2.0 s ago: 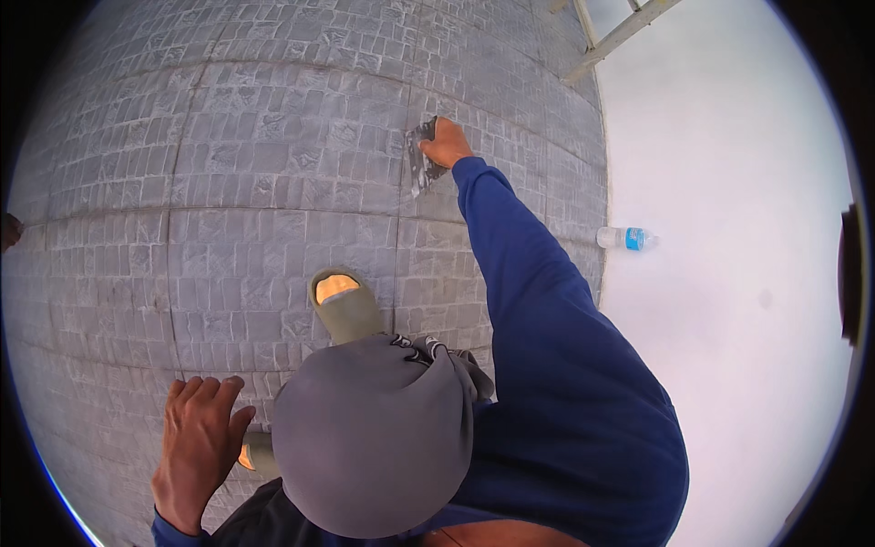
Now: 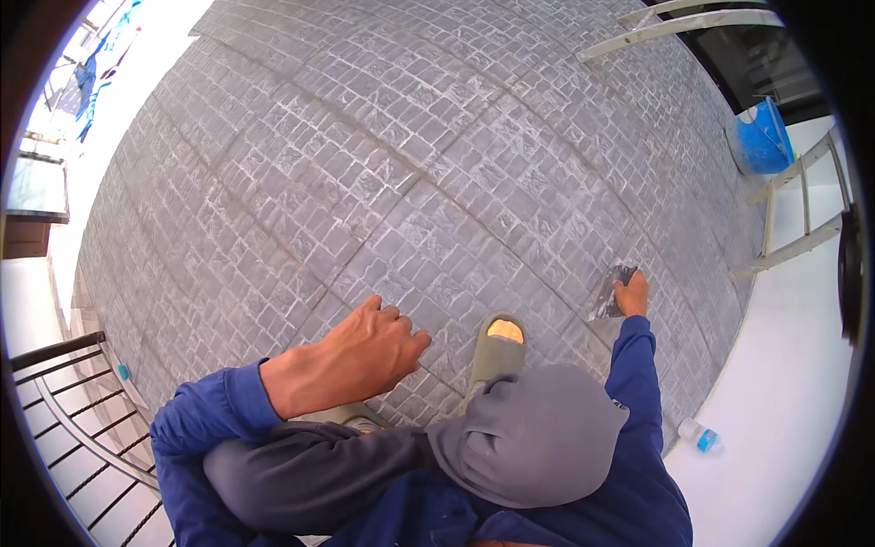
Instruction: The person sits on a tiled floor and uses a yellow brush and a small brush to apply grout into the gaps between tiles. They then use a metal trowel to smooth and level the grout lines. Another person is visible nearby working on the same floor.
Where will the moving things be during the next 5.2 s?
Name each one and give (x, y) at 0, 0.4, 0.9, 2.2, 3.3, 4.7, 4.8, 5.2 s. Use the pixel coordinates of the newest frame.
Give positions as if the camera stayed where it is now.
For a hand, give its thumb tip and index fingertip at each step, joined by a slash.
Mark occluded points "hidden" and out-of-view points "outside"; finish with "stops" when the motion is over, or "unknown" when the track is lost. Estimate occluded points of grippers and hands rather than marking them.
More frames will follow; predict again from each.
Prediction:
flat rectangular metal scraper: (612, 291) (570, 360) (635, 246) (563, 360) (397, 277) (635, 202) (633, 203) (600, 168)
left hand: (409, 368)/(405, 348) (380, 373)/(397, 349) (388, 372)/(398, 346) (394, 372)/(404, 347) (403, 301)/(407, 239) (630, 193)/(635, 192) (628, 192)/(632, 193) (620, 202)/(623, 203)
right hand: (616, 279)/(629, 274) (571, 347)/(587, 339) (639, 236)/(651, 237) (563, 356)/(577, 353) (404, 283)/(413, 284) (622, 270)/(639, 274) stops

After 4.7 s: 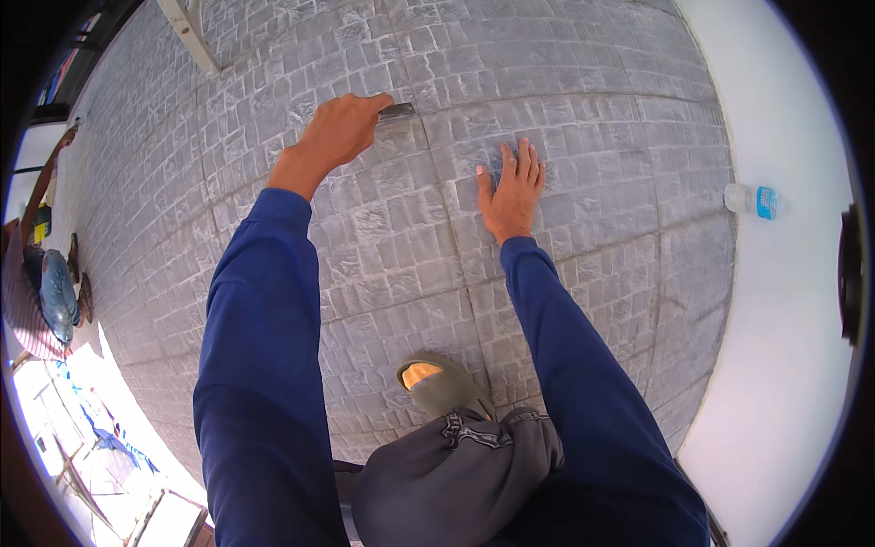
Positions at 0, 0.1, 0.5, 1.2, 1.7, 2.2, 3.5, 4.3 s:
flat rectangular metal scraper: (395, 112) (398, 111) (331, 136) (244, 181) (190, 222) hidden (459, 529) (455, 526)
left hand: (375, 117)/(383, 104) (378, 114)/(387, 102) (393, 123)/(398, 117) (230, 190)/(238, 181) (183, 233)/(186, 225) (211, 212)/(215, 210) (454, 539)/(459, 534) (452, 542)/(454, 537)
right hand: (483, 170)/(507, 145) (483, 171)/(507, 146) (486, 168)/(510, 144) (488, 171)/(510, 146) (488, 170)/(509, 145) (491, 168)/(513, 143) (299, 400)/(306, 386) (257, 355)/(274, 359)

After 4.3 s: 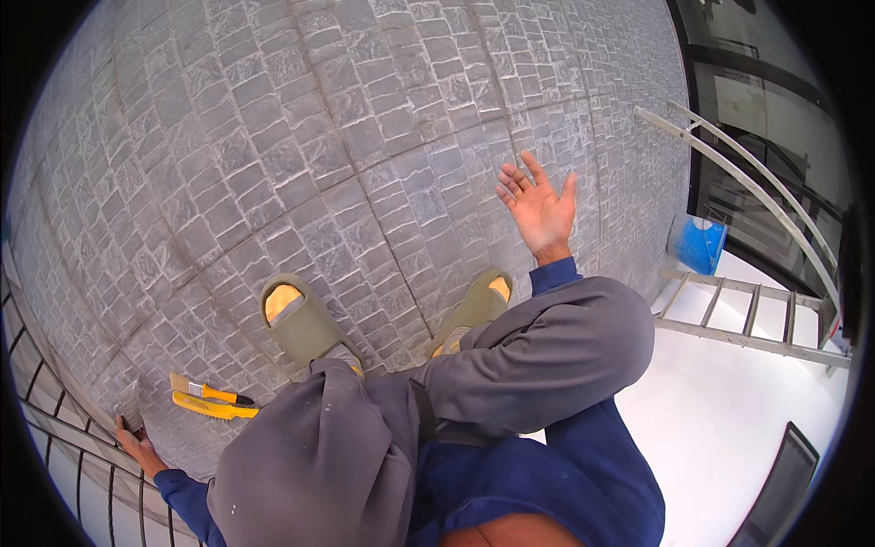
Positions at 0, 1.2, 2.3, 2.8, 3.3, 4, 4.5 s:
flat rectangular metal scraper: (130, 410) (168, 442) (109, 402) (107, 400) (114, 393) (125, 388) (135, 357)
left hand: (116, 427)/(118, 422) (156, 455)/(158, 450) (95, 410)/(99, 411) (94, 405)/(99, 409) (102, 398)/(106, 403) (111, 393)/(120, 399) (128, 368)/(129, 361)
right hand: (576, 173)/(522, 153) (535, 227)/(482, 282) (531, 199)/(501, 159) (440, 169)/(427, 148) (441, 199)/(409, 173) (488, 235)/(452, 204) (394, 271)/(338, 217)

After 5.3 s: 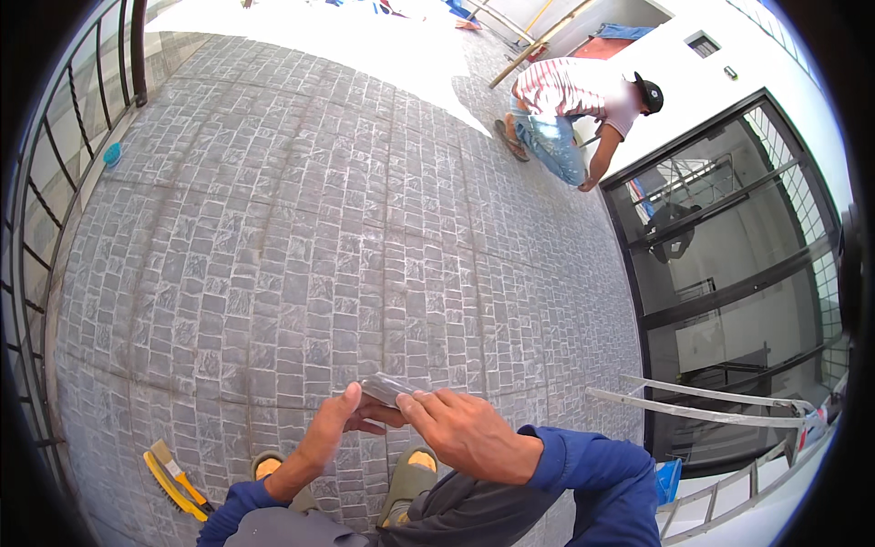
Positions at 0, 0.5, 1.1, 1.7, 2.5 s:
flat rectangular metal scraper: (387, 391) (395, 409) (227, 357) (95, 352) (79, 347)
left hand: (351, 383)/(392, 399) (131, 535)/(124, 541) (141, 539)/outside stops
right hand: (429, 423)/(408, 397) (418, 408)/(415, 393) (238, 347)/(218, 336) (99, 344)/(99, 333) (71, 343)/(71, 330)

